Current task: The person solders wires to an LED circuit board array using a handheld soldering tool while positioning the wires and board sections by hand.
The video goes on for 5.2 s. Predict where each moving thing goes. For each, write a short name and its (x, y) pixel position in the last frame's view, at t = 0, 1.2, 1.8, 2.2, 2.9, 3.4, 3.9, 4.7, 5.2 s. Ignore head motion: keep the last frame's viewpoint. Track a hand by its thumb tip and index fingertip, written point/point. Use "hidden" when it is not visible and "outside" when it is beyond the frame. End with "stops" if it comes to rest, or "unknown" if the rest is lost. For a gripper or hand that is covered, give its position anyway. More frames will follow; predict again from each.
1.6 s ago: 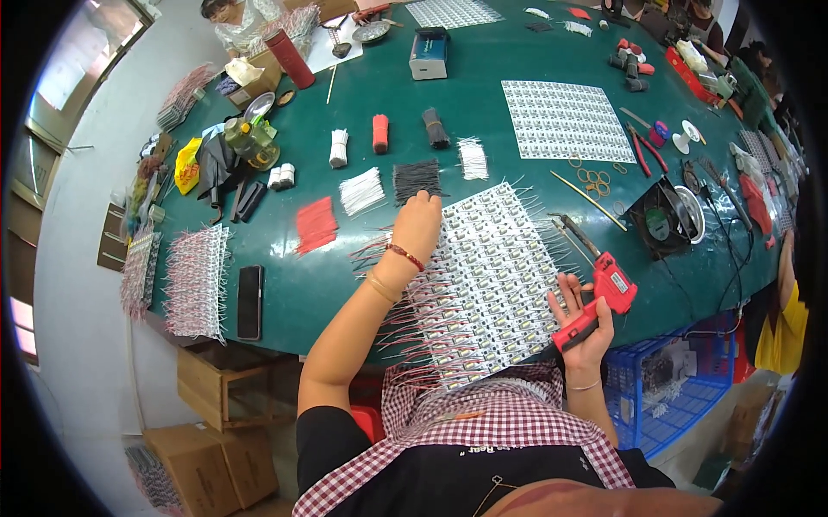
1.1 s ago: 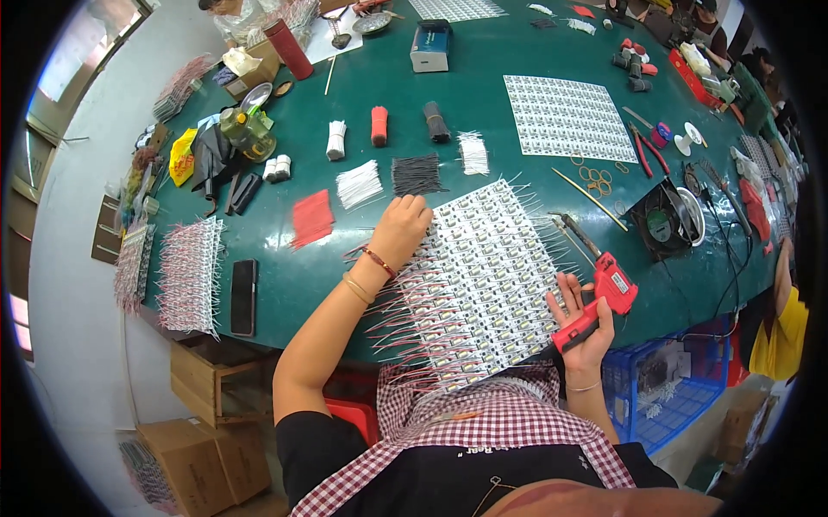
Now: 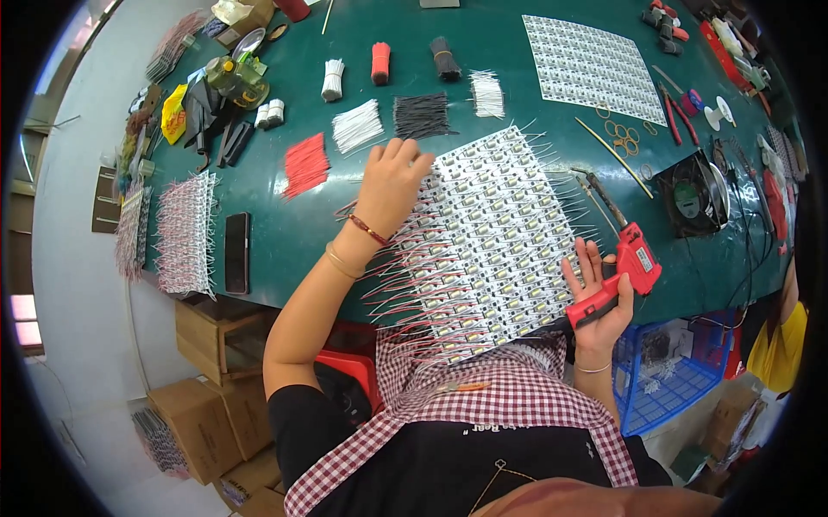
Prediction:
left hand: (418, 172)/(424, 169) (464, 172)/(456, 170) (414, 177)/(406, 175) (470, 188)/(460, 187) (482, 202)/(468, 197) (423, 223)/(415, 223) (457, 225)/(446, 228) (487, 236)/(478, 238) (485, 233)/(477, 233)

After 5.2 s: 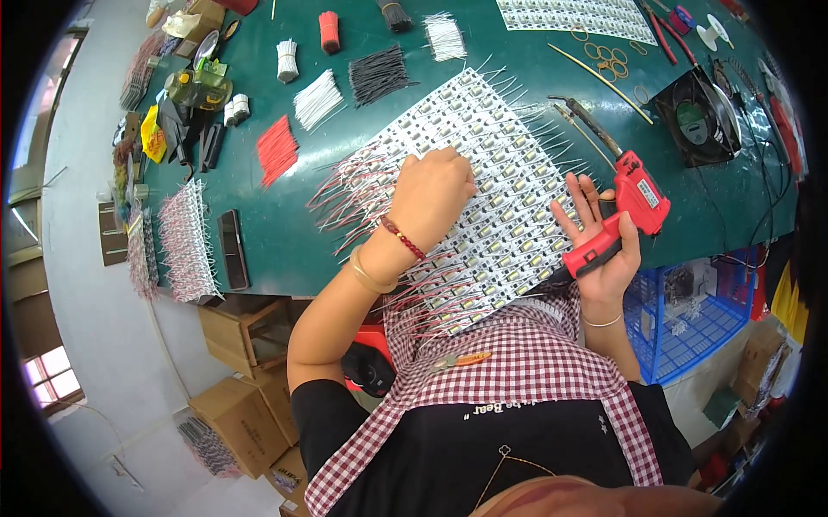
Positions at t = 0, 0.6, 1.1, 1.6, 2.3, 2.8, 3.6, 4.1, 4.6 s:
left hand: (466, 182)/(459, 184) (418, 205)/(414, 210) (481, 201)/(475, 196) (470, 194)/(466, 197) (422, 224)/(419, 226) (435, 227)/(425, 231) (464, 232)/(451, 235) (427, 245)/(418, 251) (496, 236)/(486, 236)

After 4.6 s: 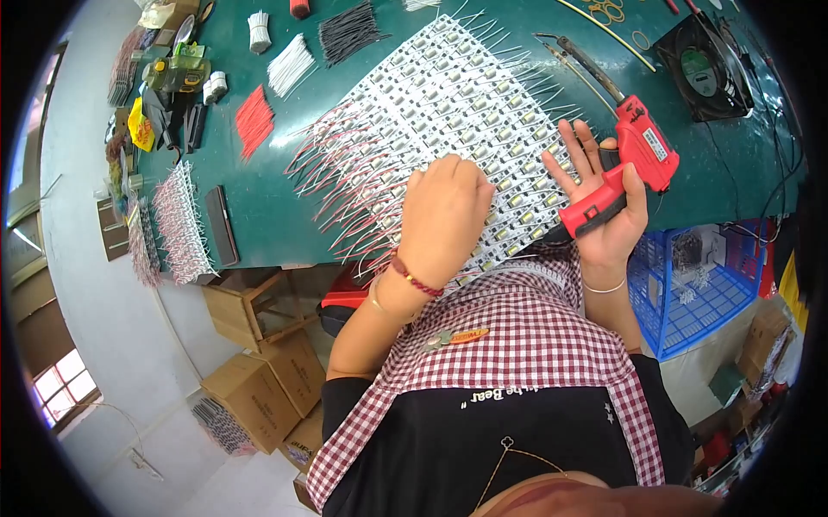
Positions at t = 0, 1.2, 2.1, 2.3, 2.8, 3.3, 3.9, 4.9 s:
left hand: (486, 190)/(474, 191) (486, 203)/(490, 201) (495, 204)/(489, 195) (501, 205)/(487, 199) (490, 200)/(482, 203) (479, 224)/(463, 216) (457, 231)/(441, 240) (490, 234)/(480, 235)

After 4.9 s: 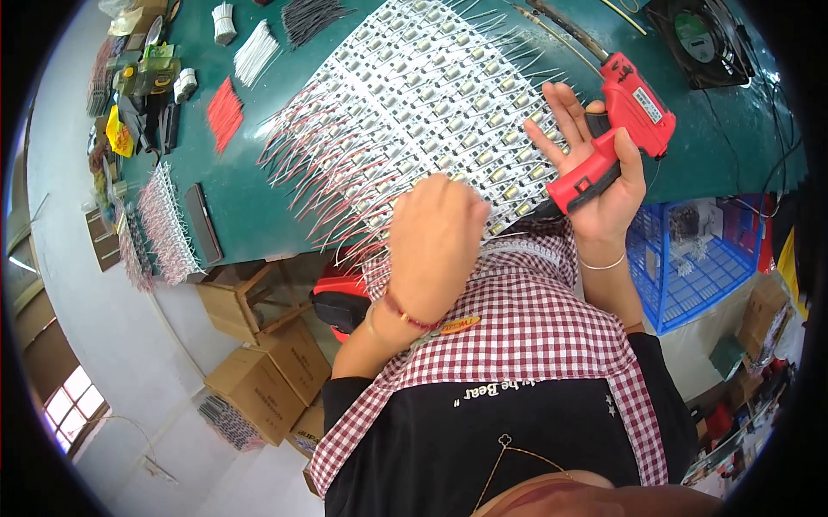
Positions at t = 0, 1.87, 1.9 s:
left hand: (477, 210)/(467, 212) (505, 238)/(498, 230) (505, 238)/(499, 231)

